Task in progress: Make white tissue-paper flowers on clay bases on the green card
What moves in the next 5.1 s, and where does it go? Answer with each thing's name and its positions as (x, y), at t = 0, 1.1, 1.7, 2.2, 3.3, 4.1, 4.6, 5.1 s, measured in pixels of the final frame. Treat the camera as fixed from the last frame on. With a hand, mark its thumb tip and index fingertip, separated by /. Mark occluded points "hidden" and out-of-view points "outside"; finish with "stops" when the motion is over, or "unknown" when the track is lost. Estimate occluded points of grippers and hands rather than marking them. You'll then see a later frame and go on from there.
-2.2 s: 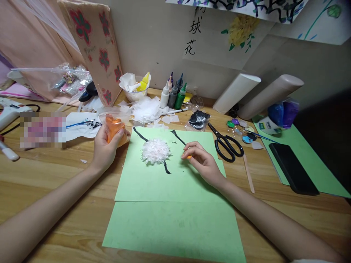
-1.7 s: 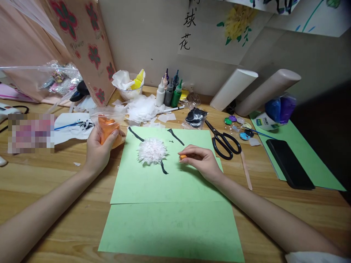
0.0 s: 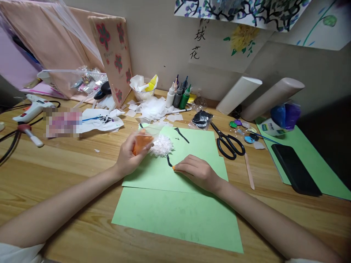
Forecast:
clear plastic bag of orange clay: (143, 142) (189, 154) (204, 152) (190, 150) (188, 155) (246, 172) stops
small orange clay bit: (174, 168) hidden hidden hidden hidden hidden (198, 155) (198, 155)
large orange clay lump: hidden hidden hidden (255, 138) outside (262, 127) (210, 143) (210, 134)
left hand: (149, 146)/(147, 136) (197, 164)/(206, 135) (234, 178)/(242, 129) (228, 166)/(212, 126) (226, 159)/(216, 152) (252, 129)/(244, 123) (207, 136)/(205, 142) (207, 130)/(209, 131)
right hand: (180, 171)/(173, 171) (204, 163)/(201, 153) (235, 163)/(220, 160) (249, 145)/(244, 146) outside (259, 133)/(263, 118) (215, 151)/(220, 136) (214, 143)/(214, 130)

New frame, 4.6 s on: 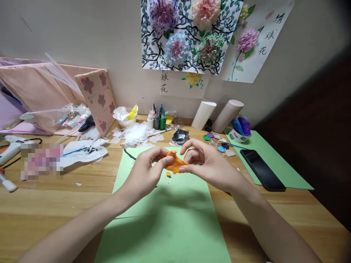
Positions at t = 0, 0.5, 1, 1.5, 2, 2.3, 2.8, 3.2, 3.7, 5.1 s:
large orange clay lump: (175, 162) (175, 155) (178, 161) (175, 161) (181, 159) (182, 160) (178, 158) (182, 157) (192, 154) (174, 166)
orange clay scrap: hidden hidden hidden hidden hidden hidden hidden hidden (167, 159) (157, 139)
left hand: (173, 156)/(174, 162) (170, 152)/(174, 152) (180, 158)/(181, 161) (173, 158)/(174, 164) (178, 157)/(178, 161) (177, 162)/(181, 155) (173, 156)/(180, 151) (173, 159)/(177, 156) (169, 153)/(169, 166) (160, 135)/(160, 144)
right hand: (178, 169)/(182, 155) (177, 162)/(179, 151) (175, 157)/(176, 159) (177, 162)/(173, 159) (179, 155)/(182, 159) (178, 157)/(180, 162) (177, 157)/(178, 160) (174, 159)/(174, 162) (184, 151)/(188, 163) (171, 173)/(176, 174)

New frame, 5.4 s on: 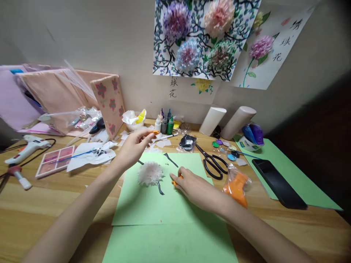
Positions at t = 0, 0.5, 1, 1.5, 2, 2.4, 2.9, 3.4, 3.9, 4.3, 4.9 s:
large orange clay lump: (180, 178) (175, 188) (173, 171) (171, 171) (175, 162) (172, 176) (180, 167) (173, 174) (174, 172) (180, 182) (165, 198)
orange clay scrap: (155, 132) (142, 125) (132, 119) stops
left hand: (155, 135)/(158, 134) (134, 118)/(134, 112) (179, 174)/(178, 181) (174, 169)/(169, 181) (174, 163)/(177, 175) (182, 174)/(178, 181) (176, 163)/(184, 178) (177, 167)/(174, 185) (175, 164)/(178, 177) (159, 179)/(164, 186) (149, 199)/(146, 215)
right hand: (177, 185)/(173, 182) (181, 185)/(177, 190) (173, 172)/(172, 170) (174, 182)/(167, 165) (182, 164)/(172, 157) (175, 182)/(166, 167) (183, 166)/(176, 165) (177, 185)/(165, 165) (175, 177)/(167, 162) (179, 185)/(175, 180) (170, 204)/(165, 202)

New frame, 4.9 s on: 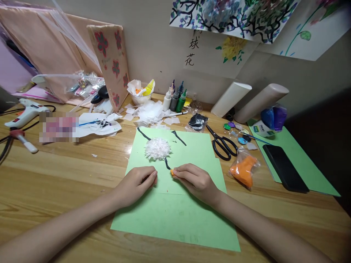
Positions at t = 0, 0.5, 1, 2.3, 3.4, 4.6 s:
left hand: (157, 172)/(154, 185) (168, 199)/(175, 173) (171, 204)/(172, 182) (168, 192)/(177, 169) (168, 193)/(182, 177) (172, 196)/(175, 181)
right hand: (178, 178)/(173, 176) (185, 183)/(174, 174) (187, 187)/(175, 175) (186, 196)/(179, 191) (188, 184)/(175, 174) (197, 187)/(181, 179)

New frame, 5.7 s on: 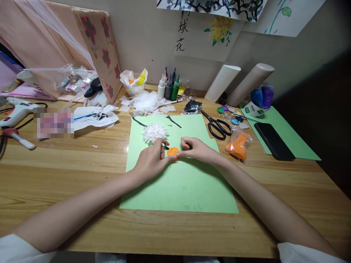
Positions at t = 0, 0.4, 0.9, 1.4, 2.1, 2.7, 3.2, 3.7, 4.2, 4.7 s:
left hand: (174, 154)/(168, 146) (164, 145)/(165, 144) (163, 145)/(165, 145) (164, 148)/(168, 150) (165, 151)/(168, 153) (165, 151)/(165, 156) (165, 150)/(164, 156) stops
right hand: (176, 154)/(189, 147) (174, 157)/(187, 148) (168, 158)/(182, 150) (170, 155)/(184, 149) (176, 154)/(188, 144) (176, 149)/(187, 143) (178, 160)/(171, 152) (179, 158)/(172, 154) (177, 163)/(169, 157) (175, 169)/(167, 162)

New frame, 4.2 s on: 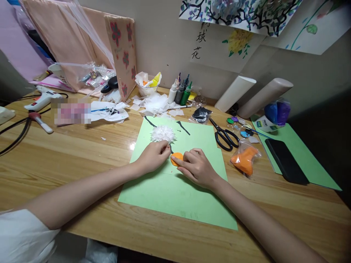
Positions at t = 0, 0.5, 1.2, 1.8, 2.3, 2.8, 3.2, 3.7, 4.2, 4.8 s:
right hand: (179, 166)/(172, 159) (176, 172)/(169, 164) (182, 162)/(182, 165) (185, 164)/(187, 169) (183, 164)/(187, 166) (180, 171)/(181, 162) (185, 169)/(184, 163) (187, 163)/(188, 165) (189, 161)/(184, 163) (189, 164)/(187, 168)

